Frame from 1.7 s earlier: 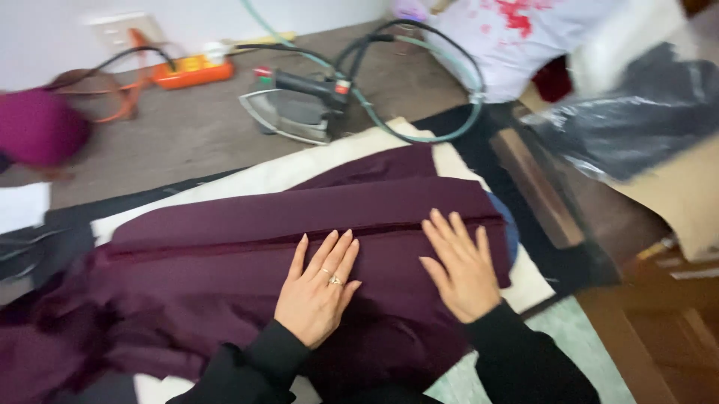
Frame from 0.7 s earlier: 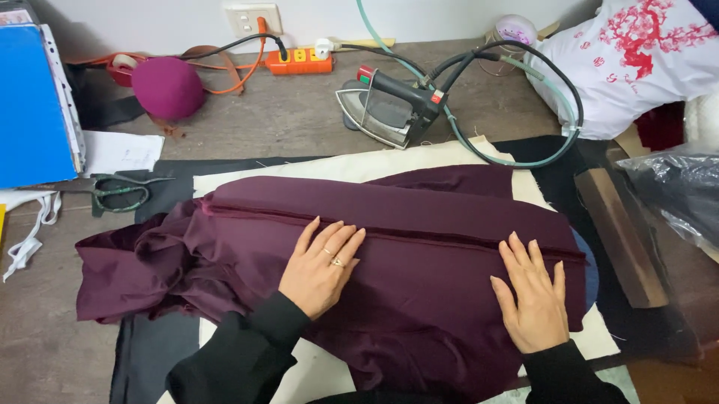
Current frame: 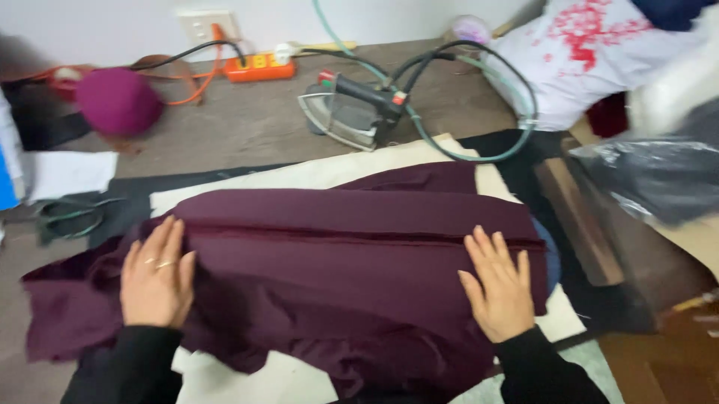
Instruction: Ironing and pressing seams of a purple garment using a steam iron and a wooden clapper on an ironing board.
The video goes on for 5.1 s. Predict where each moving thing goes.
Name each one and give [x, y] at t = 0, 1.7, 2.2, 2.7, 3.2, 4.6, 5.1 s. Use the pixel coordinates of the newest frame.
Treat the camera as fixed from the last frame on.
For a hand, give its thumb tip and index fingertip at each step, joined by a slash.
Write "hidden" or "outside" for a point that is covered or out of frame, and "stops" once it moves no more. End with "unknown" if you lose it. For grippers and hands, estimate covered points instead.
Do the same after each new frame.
steam iron: [351, 111] [345, 101] [537, 169] [638, 299] [604, 291] [377, 255] [223, 250]
left hand: [190, 254]/[179, 224] [376, 238]/[377, 238] [369, 268]/[374, 243] [491, 289]/[489, 252] [471, 295]/[470, 257] [200, 255]/[184, 226] [143, 257]/[135, 230]
right hand: [464, 275]/[468, 238] [329, 98]/[352, 104] [539, 137]/[598, 165] [648, 269]/[696, 295] [606, 275]/[644, 294] [365, 244]/[401, 246] [196, 240]/[253, 230]

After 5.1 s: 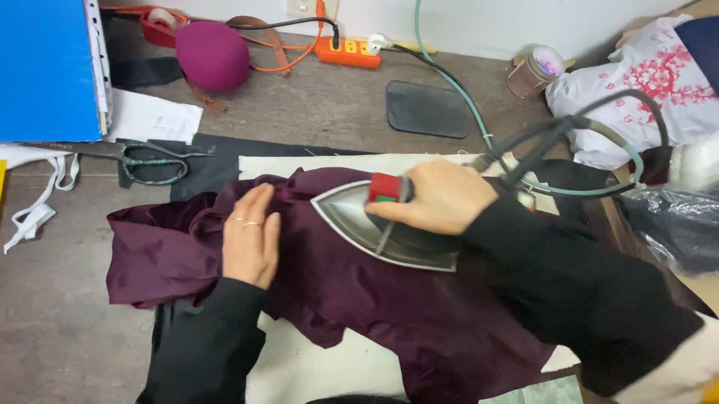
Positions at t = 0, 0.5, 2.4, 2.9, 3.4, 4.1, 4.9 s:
steam iron: [393, 222] [369, 221] [427, 116] [436, 116] stops
wooden clapper: outside outside outside outside outside outside [466, 241]
left hand: [274, 215]/[271, 187] [230, 240]/[226, 215] unknown
right hand: [370, 209]/[411, 209] [328, 204]/[383, 191] [441, 99]/[447, 94] [601, 274]/[627, 259] [626, 278]/[648, 266] [611, 295]/[611, 256] [428, 243]/[428, 200]

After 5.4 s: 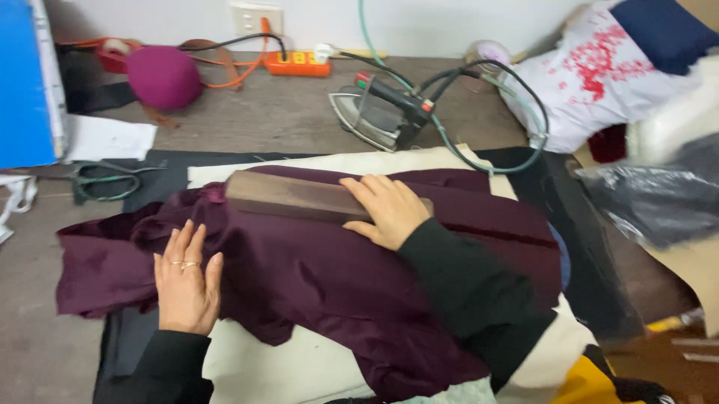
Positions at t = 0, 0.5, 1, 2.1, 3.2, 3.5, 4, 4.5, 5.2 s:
purple garment: [320, 264] [320, 264] [320, 264] [320, 264] [358, 254] [377, 209] [327, 243] [326, 249] [331, 250]
wooden clapper: [326, 199] [375, 198] [590, 242] [601, 236] stops
left hand: [217, 258]/[202, 228] [246, 241]/[230, 208] [266, 227]/[253, 195] [244, 247]/[209, 211] [173, 142]/[167, 149] [200, 45]/[198, 52] [222, 196]/[212, 184] [207, 189]/[200, 190] [211, 192]/[209, 188]
right hand: [345, 226]/[345, 181] [386, 226]/[390, 185] [575, 274]/[599, 263] [548, 301]/[536, 296] [660, 237]/[629, 243] [684, 132]/[655, 119] [583, 267]/[572, 277] [553, 278]/[557, 281] [573, 259]/[566, 266]

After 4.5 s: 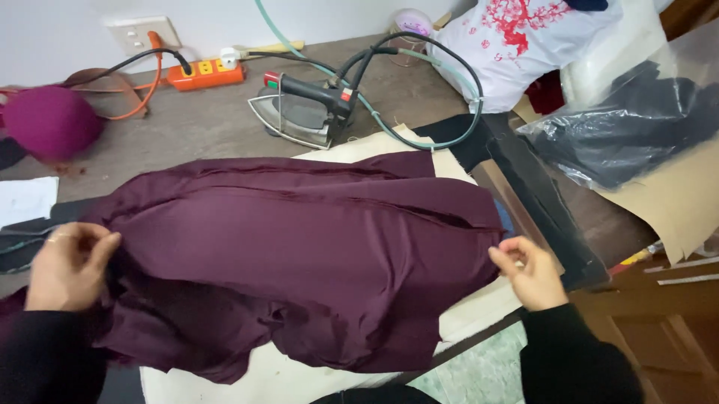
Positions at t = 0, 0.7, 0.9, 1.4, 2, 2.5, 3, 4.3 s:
left hand: [113, 238]/[106, 240] [115, 241]/[116, 235] [143, 226]/[134, 231] [132, 209]/[126, 219] [136, 259]/[130, 262] [206, 251]/[208, 229] [308, 259]/[303, 222] [262, 245]/[273, 226]
right hand: [495, 250]/[500, 252] [510, 227]/[507, 233] [493, 201]/[500, 208] [492, 197]/[499, 204] [495, 261]/[506, 264] [502, 248]/[505, 230] [457, 253]/[465, 222] [291, 93]/[317, 99]

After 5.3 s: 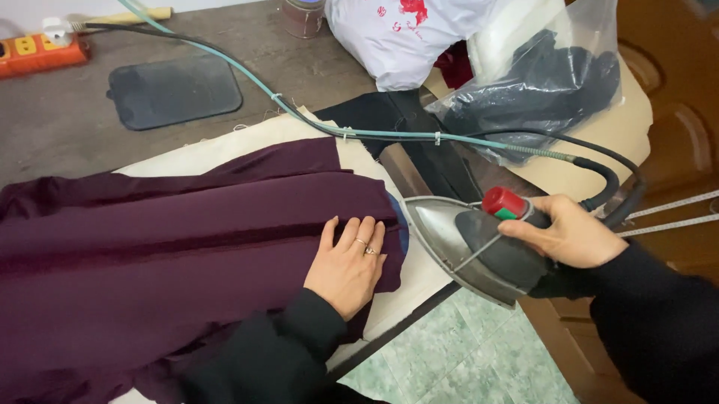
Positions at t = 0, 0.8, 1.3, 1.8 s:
steam iron: [485, 245] [404, 243] [251, 256] [15, 284]
left hand: [385, 256]/[381, 224] [239, 277]/[230, 240] [38, 298]/[14, 265] outside
right hand: [499, 224]/[524, 240] [402, 227]/[434, 237] [222, 245]/[284, 238] outside/[57, 255]

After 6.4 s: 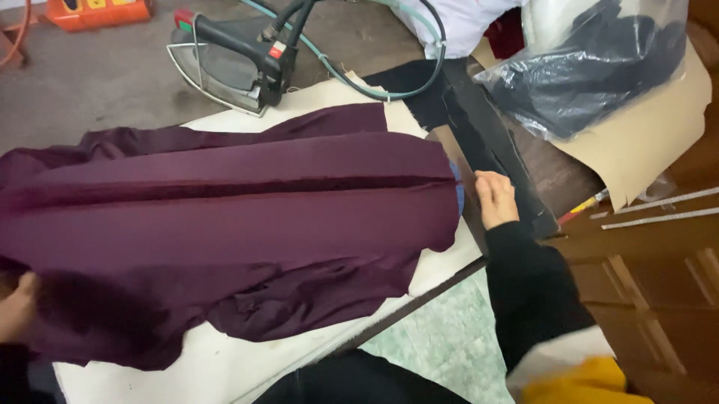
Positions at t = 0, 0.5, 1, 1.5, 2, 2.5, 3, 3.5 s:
purple garment: [213, 230] [217, 229] [209, 213] [213, 224] [209, 224] [226, 211] [228, 211] [253, 201]
right hand: [482, 182]/[477, 173] [484, 248]/[508, 262] [448, 108]/[459, 131] [411, 272]/[403, 254] [475, 245]/[466, 242] [449, 151]/[458, 153] [447, 143]/[455, 141] [462, 183]/[464, 163]

